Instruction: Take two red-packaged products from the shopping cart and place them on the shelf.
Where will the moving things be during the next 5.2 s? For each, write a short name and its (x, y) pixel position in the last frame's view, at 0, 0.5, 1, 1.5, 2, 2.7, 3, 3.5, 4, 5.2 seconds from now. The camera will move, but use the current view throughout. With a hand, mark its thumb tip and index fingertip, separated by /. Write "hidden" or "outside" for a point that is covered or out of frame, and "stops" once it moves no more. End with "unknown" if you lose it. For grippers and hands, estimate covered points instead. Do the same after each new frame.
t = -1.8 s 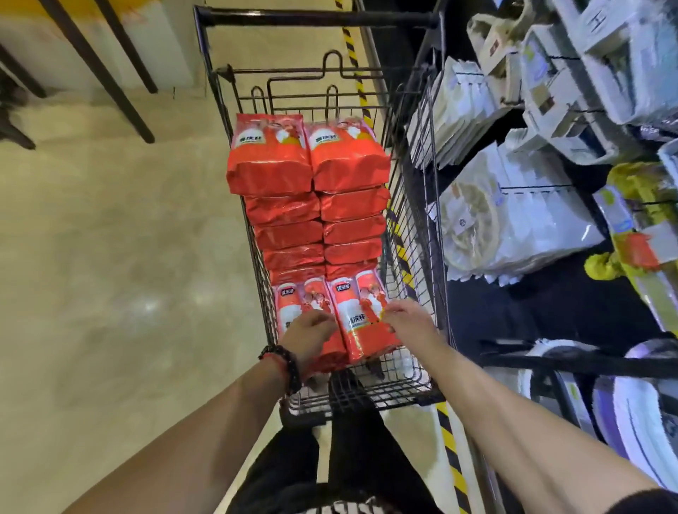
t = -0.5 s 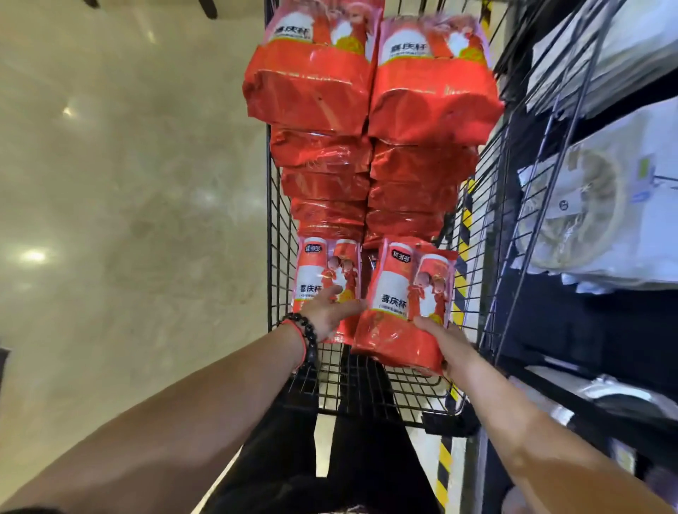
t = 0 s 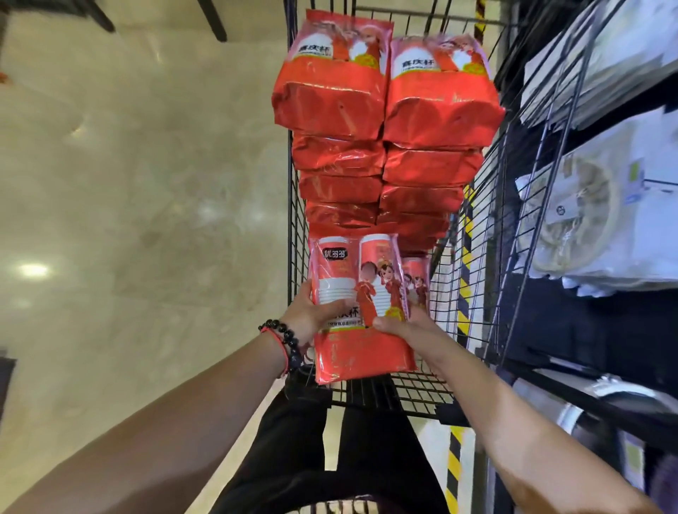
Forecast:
red pack of paper cups: (359, 307) (310, 293) (280, 286) (278, 289) (315, 299) outside outside outside hidden outside
red pack of paper cups: (343, 285) (343, 285) (343, 285) (352, 291) (410, 308) outside outside hidden hidden outside
left hand: (361, 305)/(341, 284) (304, 300)/(295, 279) (274, 299)/(261, 276) (272, 303)/(260, 279) (310, 305)/(292, 274) outside/(447, 413) outside outside outside outside
right hand: (370, 323)/(372, 303) (390, 293)/(389, 296) (351, 290)/(364, 286) (338, 296)/(353, 292) (400, 314)/(429, 297) outside outside outside unknown

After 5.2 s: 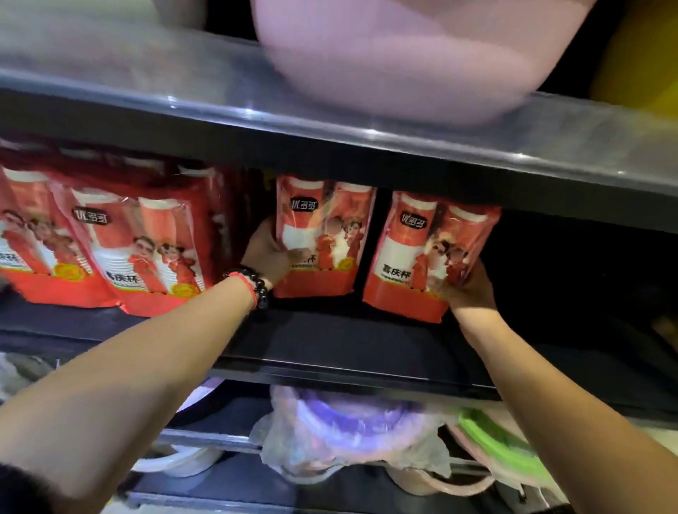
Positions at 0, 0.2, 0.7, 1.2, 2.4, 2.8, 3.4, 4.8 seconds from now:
red pack of paper cups: (320, 237) (325, 217) (322, 193) (321, 190) (320, 215) (320, 215) hidden hidden
red pack of paper cups: (427, 256) (422, 233) (406, 209) (401, 200) (391, 230) (391, 230) hidden hidden
left hand: (309, 256)/(293, 228) (314, 234)/(307, 219) (305, 207)/(286, 183) (309, 214)/(288, 187) (253, 380)/(258, 378) outside unknown
right hand: (422, 278)/(446, 251) (420, 255)/(436, 232) (398, 242)/(421, 222) (395, 237)/(411, 219) (344, 364)/(329, 360) outside unknown

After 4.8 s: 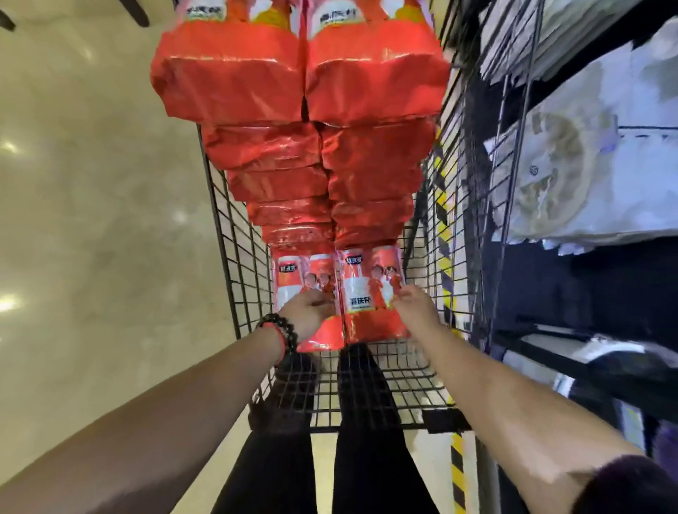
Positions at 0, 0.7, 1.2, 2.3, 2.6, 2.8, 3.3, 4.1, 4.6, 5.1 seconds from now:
red pack of paper cups: (373, 294) (377, 294) (341, 315) (207, 274) (208, 270) (207, 267) (228, 276) (325, 317) outside outside
red pack of paper cups: (307, 297) (307, 297) (307, 297) (307, 297) (321, 299) (315, 300) (337, 301) (562, 494) outside hidden
left hand: (330, 308)/(333, 307) (323, 315)/(323, 311) (346, 330)/(315, 300) (190, 298)/(189, 268) (184, 292)/(186, 264) (186, 292)/(187, 264) (215, 295)/(206, 273) (308, 358)/(307, 270) outside outside
right hand: (391, 303)/(389, 298) (371, 301)/(394, 298) (346, 334)/(349, 319) (321, 294)/(341, 286) (307, 304)/(318, 297) (299, 306)/(326, 291) (335, 302)/(363, 282) (518, 440)/(570, 450) outside outside

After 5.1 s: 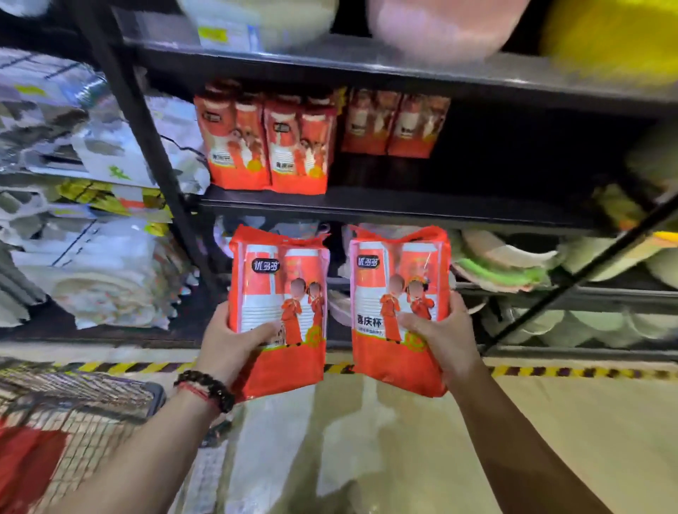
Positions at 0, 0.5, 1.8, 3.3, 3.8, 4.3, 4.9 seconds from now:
red pack of paper cups: (279, 313) (429, 242) (392, 135) (375, 137) (379, 132) (390, 128) (390, 128)
red pack of paper cups: (400, 309) (564, 230) (455, 132) (429, 128) (432, 128) stops
left hand: (278, 329)/(259, 306) (391, 274)/(365, 250) (376, 170)/(359, 145) (359, 161)/(341, 147) (361, 159)/(350, 154) (374, 177)/(371, 179) (369, 222)/(373, 224)
right hand: (397, 322)/(420, 291) (488, 284)/(506, 263) (451, 164)/(458, 148) (422, 159)/(429, 143) (424, 159)/(431, 145) (437, 178)/(436, 176) (407, 215)/(401, 210)

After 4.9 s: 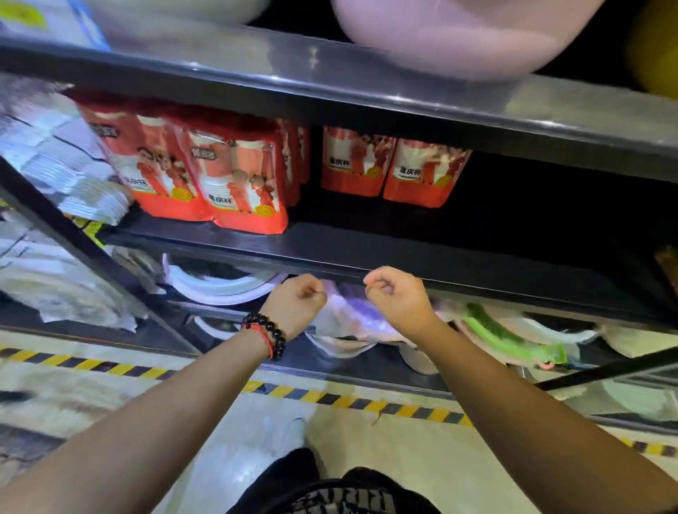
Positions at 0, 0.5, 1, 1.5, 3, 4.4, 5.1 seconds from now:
left hand: (317, 299)/(321, 304) (191, 489)/(200, 498) outside outside outside outside unknown
right hand: (373, 293)/(364, 287) (261, 424)/(249, 439) outside outside outside outside outside

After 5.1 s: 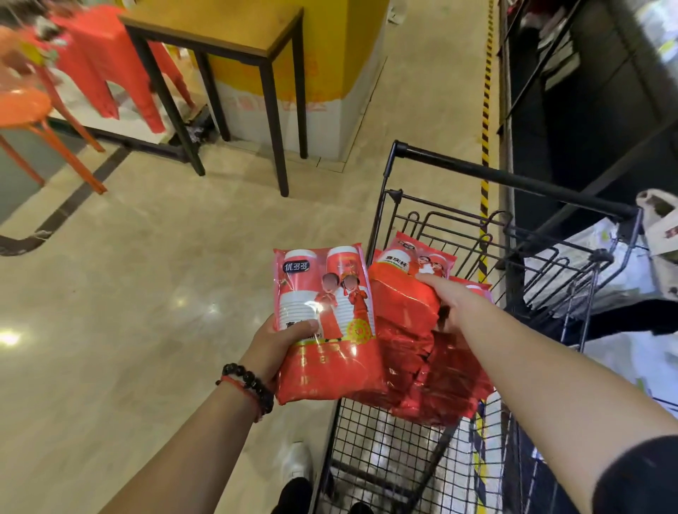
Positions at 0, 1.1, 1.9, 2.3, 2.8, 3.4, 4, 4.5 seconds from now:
red pack of paper cups: (327, 323) (476, 452) hidden hidden hidden hidden hidden hidden
red pack of paper cups: (408, 284) (614, 465) hidden hidden hidden hidden hidden hidden
left hand: (321, 330)/(317, 312) (443, 431)/(421, 380) outside unknown
right hand: (408, 277)/(418, 291) (599, 489)/(658, 472) unknown

